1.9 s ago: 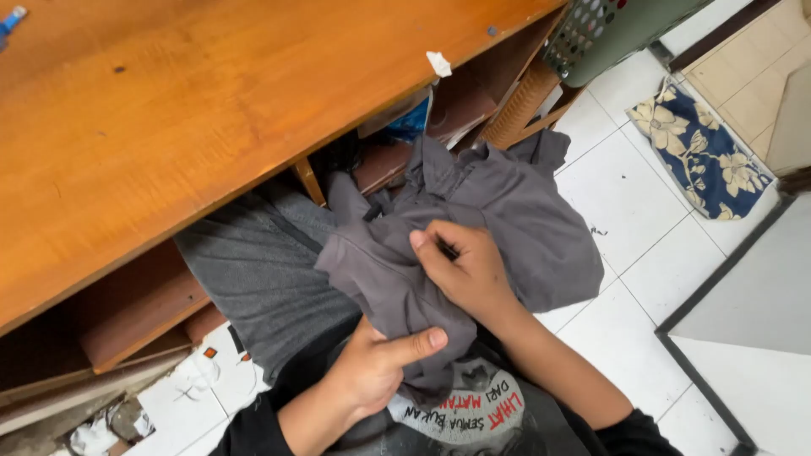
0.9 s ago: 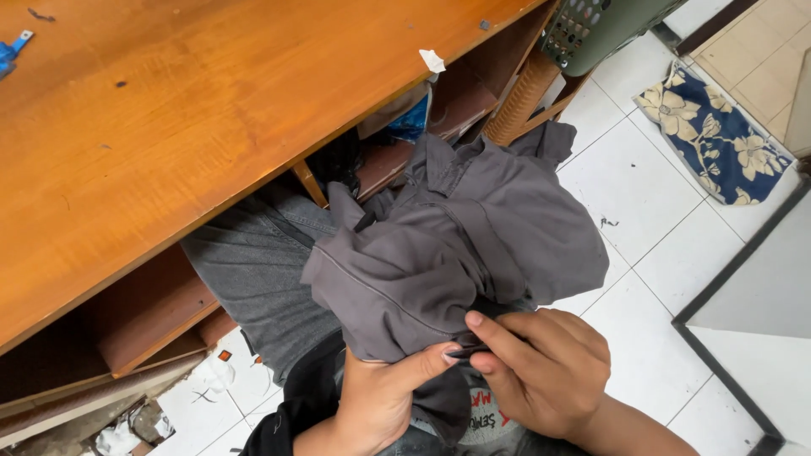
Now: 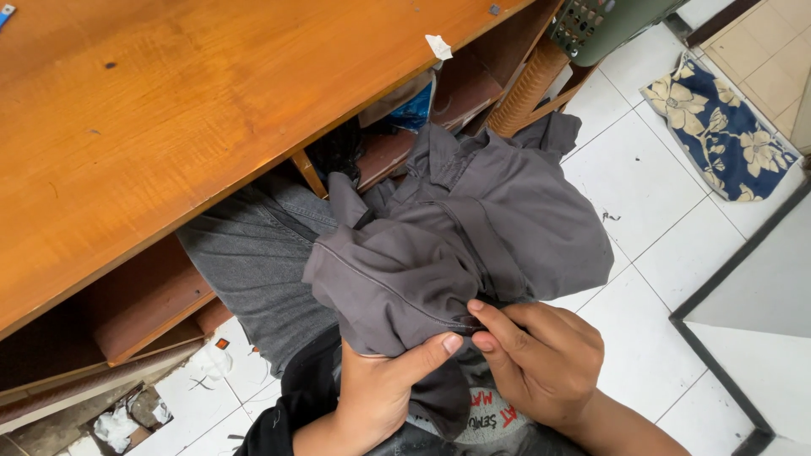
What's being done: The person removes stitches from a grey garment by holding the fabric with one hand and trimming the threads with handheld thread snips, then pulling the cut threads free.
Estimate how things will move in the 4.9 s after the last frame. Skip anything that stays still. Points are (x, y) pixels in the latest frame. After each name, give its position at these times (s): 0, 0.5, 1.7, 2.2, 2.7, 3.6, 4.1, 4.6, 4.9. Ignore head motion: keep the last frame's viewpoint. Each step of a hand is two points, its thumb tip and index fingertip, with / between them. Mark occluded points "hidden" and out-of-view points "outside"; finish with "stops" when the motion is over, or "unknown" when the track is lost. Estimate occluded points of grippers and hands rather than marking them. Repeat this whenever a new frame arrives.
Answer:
left hand: (458, 336)/(440, 296) (451, 329)/(428, 280) (454, 329)/(437, 292) (453, 329)/(431, 288) (453, 330)/(432, 290) (452, 331)/(434, 291) (454, 330)/(435, 295) stops

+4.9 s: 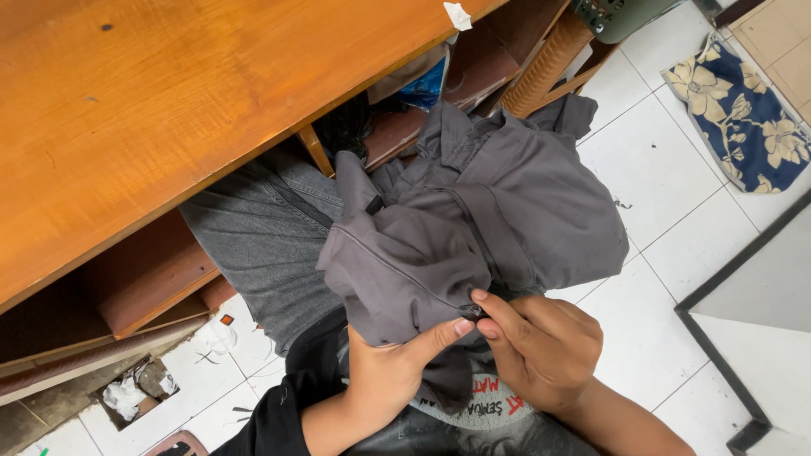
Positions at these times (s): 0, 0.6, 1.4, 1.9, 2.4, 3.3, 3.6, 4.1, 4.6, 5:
black thread snips: (475, 312) (473, 312) (468, 312) (474, 312) (474, 315) (551, 275) (539, 291) (537, 348) (549, 330) (492, 329)
left hand: (467, 322)/(447, 288) (465, 323)/(444, 291) (459, 321)/(445, 294) (464, 322)/(449, 293) (465, 324)/(454, 297) (443, 300)/(433, 262) (445, 299)/(436, 263) (442, 298)/(433, 262) (443, 299)/(432, 264) (462, 311)/(450, 284)
right hand: (489, 321)/(481, 296) (490, 321)/(478, 294) (485, 320)/(474, 295) (490, 321)/(480, 293) (491, 321)/(478, 300) (497, 274)/(530, 297) (481, 295)/(527, 298) (487, 295)/(525, 340) (495, 297)/(538, 334) (528, 313)/(502, 316)

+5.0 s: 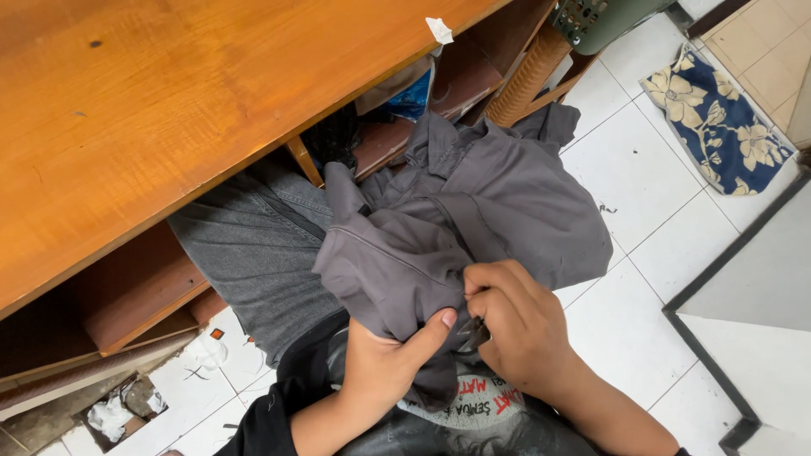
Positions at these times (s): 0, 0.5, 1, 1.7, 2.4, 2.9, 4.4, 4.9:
black thread snips: (476, 328) (533, 295) (536, 336) (479, 294) (482, 293) (469, 292) (460, 299) (458, 299)
right hand: (511, 312)/(486, 315) (489, 291)/(517, 309) (480, 295)/(523, 334) (489, 299)/(488, 294) (501, 292)/(492, 298) (485, 294)/(481, 298) (474, 303)/(471, 292) (471, 302)/(470, 296)

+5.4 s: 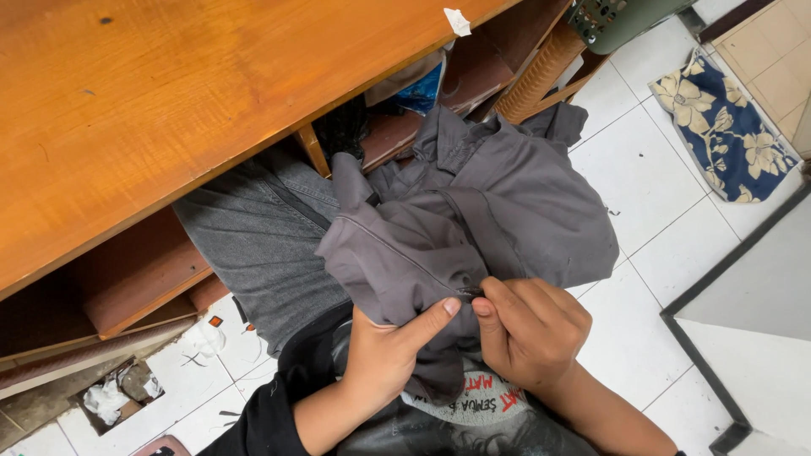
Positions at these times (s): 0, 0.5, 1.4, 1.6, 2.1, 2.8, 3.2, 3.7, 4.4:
grey garment: (463, 231) (465, 232) (463, 232) (464, 230) (462, 228) (461, 229) (460, 230) (460, 232) (476, 242)
black thread snips: (473, 294) (521, 293) (514, 276) (514, 279) (520, 280) (480, 274) (479, 237) (507, 319) (543, 317)
left hand: (453, 301)/(446, 274) (457, 304)/(448, 272) (440, 294)/(431, 267) (447, 300)/(441, 268) (442, 306)/(439, 261) (453, 313)/(443, 266) (442, 301)/(431, 261) (426, 298)/(429, 260) (428, 311)/(431, 272)
right hand: (488, 298)/(483, 290) (502, 329)/(489, 270) (500, 282)/(481, 249) (469, 272)/(478, 293) (487, 273)/(485, 297) (456, 255)/(467, 279) (438, 259)/(487, 218) (499, 349)/(482, 292) (546, 333)/(521, 295)

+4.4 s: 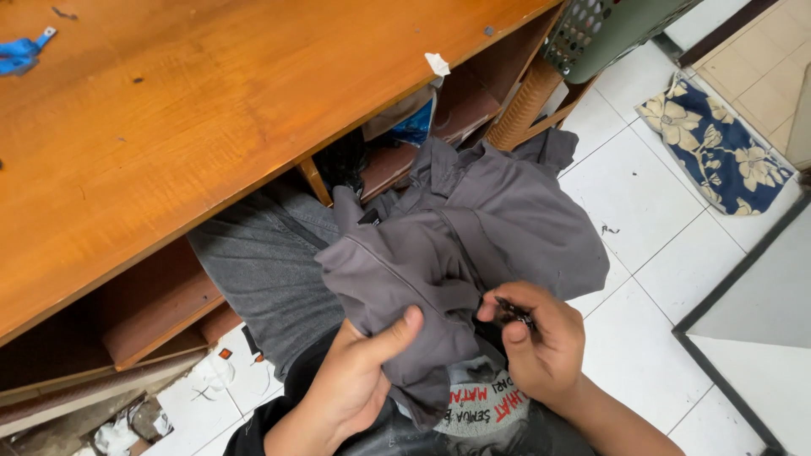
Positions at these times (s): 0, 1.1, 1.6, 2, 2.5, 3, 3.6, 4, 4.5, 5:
black thread snips: (516, 314) hidden (480, 307) (480, 309) (482, 306) (476, 309) (479, 308) (472, 308) stops
left hand: (414, 314)/(419, 282) (428, 333)/(429, 279) (443, 341)/(440, 277) (443, 340)/(436, 282) (443, 339)/(438, 280) (447, 343)/(435, 283) (450, 341)/(435, 280) (455, 345)/(444, 285) (454, 342)/(446, 288) (452, 342)/(445, 297)
right hand: (516, 326)/(497, 297) (574, 256)/(522, 288) (503, 288)/(515, 324) (504, 288)/(516, 324) (504, 282)/(527, 323) (505, 287)/(522, 327) (505, 286)/(525, 328) (501, 288)/(516, 323) (504, 288)/(517, 327) (500, 287)/(520, 330)

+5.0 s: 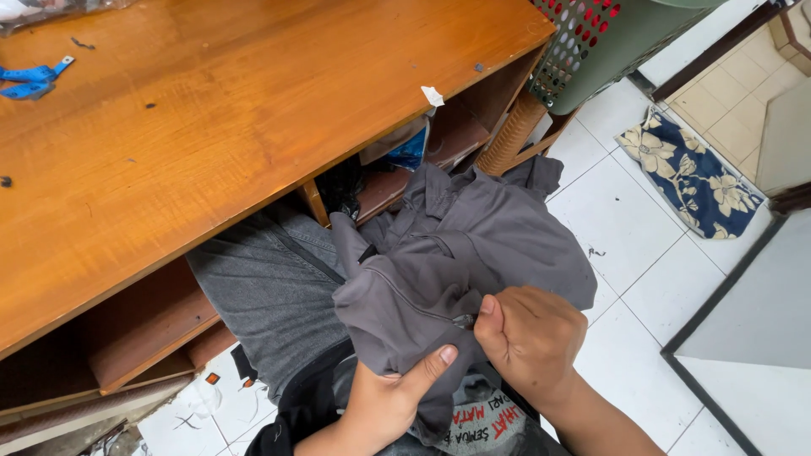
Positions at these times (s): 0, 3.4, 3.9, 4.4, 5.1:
black thread snips: (468, 319) (469, 323) (460, 320) (488, 312) (620, 236)
right hand: (493, 296)/(512, 337) (494, 301)/(509, 338) (485, 301)/(505, 340) (509, 296)/(514, 326) (586, 217)/(617, 213)

